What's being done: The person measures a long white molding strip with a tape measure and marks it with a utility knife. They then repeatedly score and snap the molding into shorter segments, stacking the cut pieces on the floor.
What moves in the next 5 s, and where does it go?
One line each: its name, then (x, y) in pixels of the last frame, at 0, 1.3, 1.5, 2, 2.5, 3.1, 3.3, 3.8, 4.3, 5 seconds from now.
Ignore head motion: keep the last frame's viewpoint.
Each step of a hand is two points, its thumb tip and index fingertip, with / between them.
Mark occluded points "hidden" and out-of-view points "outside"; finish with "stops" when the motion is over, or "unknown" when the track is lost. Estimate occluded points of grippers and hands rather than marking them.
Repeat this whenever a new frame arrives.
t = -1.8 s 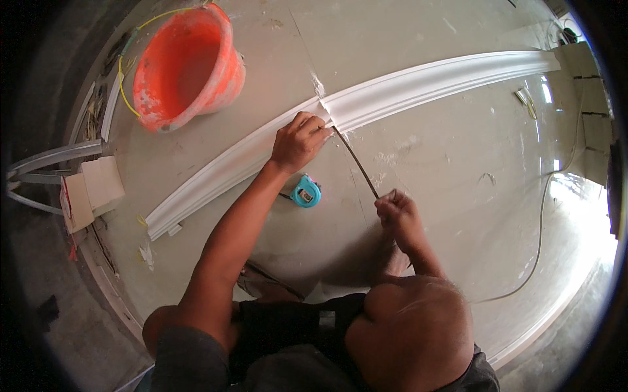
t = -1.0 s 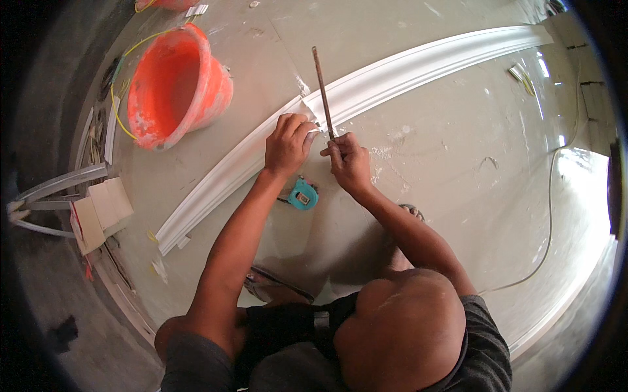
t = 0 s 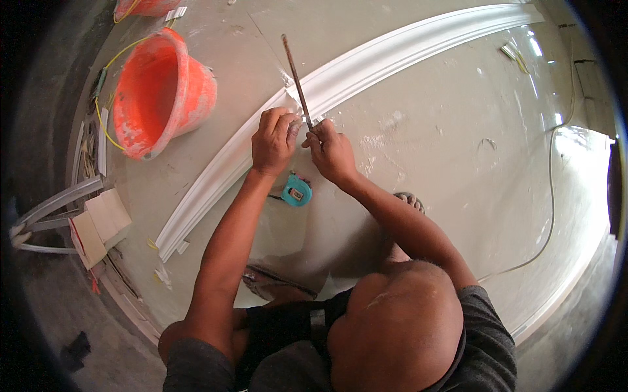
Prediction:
long white molding strip: (412, 44) (412, 44) (412, 44) (412, 44) (412, 44) (430, 39) (442, 37) (439, 49) (377, 90) (316, 159)
shorter white molding strip: (216, 178) (209, 189) (207, 190) (212, 192) (201, 187) (212, 179) stops
rusty hacksaw blade: (298, 88) (301, 113) (296, 111) (303, 122) (325, 157) (409, 128) (425, 136) (431, 151) stops
blue and pink tape measure: (296, 192) (296, 192) (296, 192) (296, 192) (296, 192) (296, 192) (296, 192) (296, 192) (344, 211) (348, 217)
left hand: (299, 124)/(294, 117) (288, 139)/(259, 101) (287, 140)/(261, 101) (292, 143)/(270, 109) (268, 126)/(239, 93) (308, 125)/(286, 84) (328, 118)/(310, 76) (318, 138)/(301, 96) (322, 167)/(305, 129) (203, 271)/(193, 248)
right hand: (312, 135)/(317, 135) (329, 148)/(333, 146) (325, 144)/(329, 143) (333, 154)/(338, 150) (355, 189)/(360, 187) (419, 178)/(422, 174) (431, 179)/(436, 175) (308, 214)/(293, 198) (355, 215)/(348, 193) (363, 226)/(350, 203)

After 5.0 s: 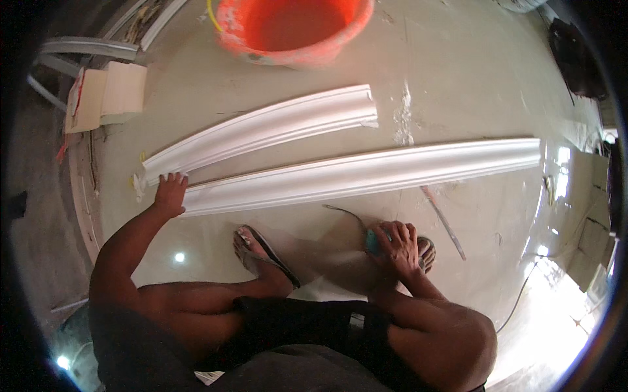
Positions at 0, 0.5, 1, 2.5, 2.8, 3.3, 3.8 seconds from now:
long white molding strip: (368, 172) (376, 171) (340, 177) (351, 150) (335, 156) (304, 163) (304, 163)
shorter white molding strip: (260, 128) (260, 128) (254, 116) (297, 111) stops
blue and pink tape measure: (376, 240) (380, 241) (380, 241) (380, 241) (380, 241) (409, 231) (439, 178)
left hand: (185, 209)/(187, 181) (257, 179)/(262, 153) (221, 145)/(231, 117) (265, 178)/(277, 139) (264, 197)/(289, 167) (398, 243)/(419, 219) (433, 173)/(430, 167)
right hand: (373, 252)/(376, 227) (438, 221)/(440, 213) (460, 179)/(448, 141) (464, 171)/(472, 152) (443, 180)/(448, 157) (411, 236)/(408, 207) (435, 194)/(420, 174)

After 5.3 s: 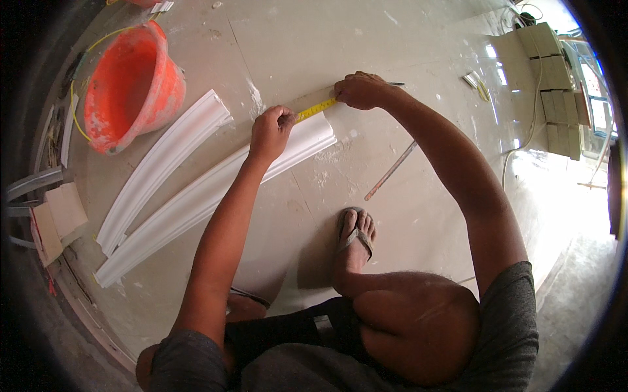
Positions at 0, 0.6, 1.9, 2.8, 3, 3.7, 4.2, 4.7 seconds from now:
rusty hacksaw blade: (394, 168) (394, 168) (394, 168) (406, 159) (428, 135) (434, 122) stops
blue and pink tape measure: (345, 92) (346, 94) (347, 91) (395, 89) stops
small molding offcut with yellow string: (473, 81) (473, 81) (473, 81) (473, 81) (473, 81) (476, 95) (434, 147) (291, 192)
left hand: (296, 116)/(290, 118) (296, 116)/(290, 120) (290, 101)/(284, 99) (303, 168)/(290, 119) (297, 170)/(284, 122) (279, 179)/(267, 133) (285, 173)/(273, 129) (289, 179)/(278, 132)
right hand: (344, 99)/(343, 96) (343, 99)/(341, 97) (338, 100)/(352, 94) (400, 167)/(410, 171) (423, 149)/(434, 142) (462, 99)/(468, 88) (454, 149)/(449, 147) (421, 154)/(441, 142)

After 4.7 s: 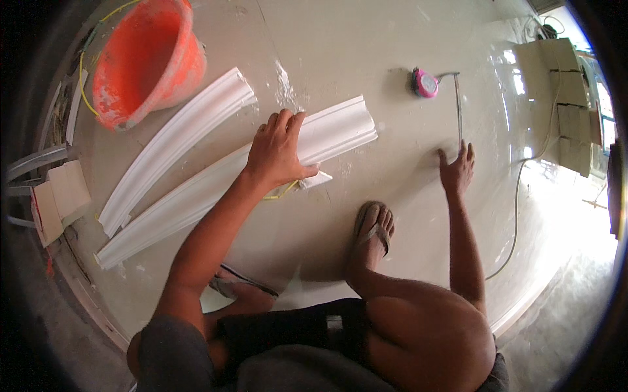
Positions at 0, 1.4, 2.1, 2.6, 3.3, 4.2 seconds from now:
long white molding strip: (221, 184) (244, 191) (252, 201) (254, 201) (249, 214) (253, 207)
rusty hacksaw blade: (459, 122) (480, 117) (362, 149) (360, 151) (394, 125) (364, 163)
left hand: (311, 166)/(304, 116) (309, 186)/(305, 140) (346, 165)/(324, 137) (344, 161)/(326, 136) (414, 150)/(414, 137) (339, 158)/(326, 139)
right hand: (442, 151)/(462, 142) (473, 144)/(470, 143) (390, 172)/(386, 175) (391, 180)/(388, 182) (422, 150)/(420, 135) (390, 176)/(388, 170)

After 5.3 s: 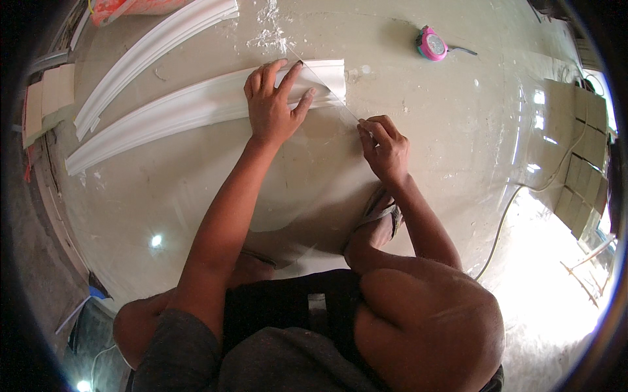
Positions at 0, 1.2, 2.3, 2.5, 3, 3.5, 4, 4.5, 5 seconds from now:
rusty hacksaw blade: (328, 88) (325, 88) (318, 78) (340, 101) (335, 96) (315, 87) (295, 80) (325, 93) (329, 92)
left hand: (311, 90)/(299, 65) (310, 91)/(298, 65) (313, 92)/(292, 62) (314, 91)/(293, 61) (314, 92)/(294, 63) (295, 88)/(275, 61) (292, 91)/(275, 63) (313, 115)/(289, 65) (309, 111)/(292, 62)
right hand: (362, 130)/(363, 126) (359, 128)/(359, 124) (352, 118)/(353, 115) (372, 145)/(372, 141) (369, 137)/(368, 134) (334, 109)/(333, 105) (319, 121)/(310, 96) (368, 151)/(352, 120) (378, 153)/(359, 124)

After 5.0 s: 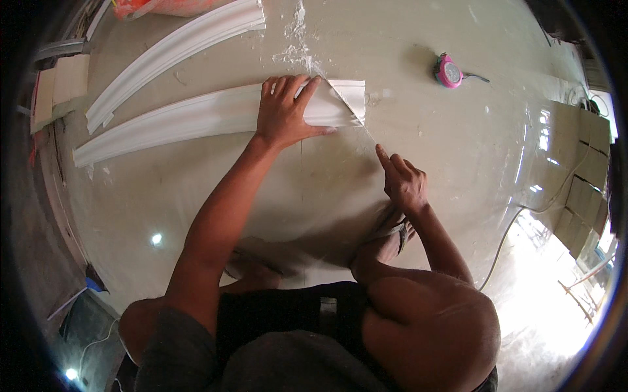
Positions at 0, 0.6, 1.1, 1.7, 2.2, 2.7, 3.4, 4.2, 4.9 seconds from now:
rusty hacksaw blade: (351, 112) (358, 107) (356, 107) (351, 97) (359, 112) (366, 120) (336, 87) (353, 105) (348, 100)
left hand: (331, 129)/(319, 79) (333, 119)/(318, 66) (334, 120)/(316, 64) (327, 115)/(313, 65) (328, 120)/(312, 68) stops
right hand: (393, 174)/(378, 146) (395, 164)/(380, 136) (395, 165)/(380, 138) (393, 158)/(376, 131) (396, 162)/(384, 141) (396, 168)/(389, 149) (374, 142)/(364, 119) (383, 151)/(374, 128) (384, 150)/(376, 128)

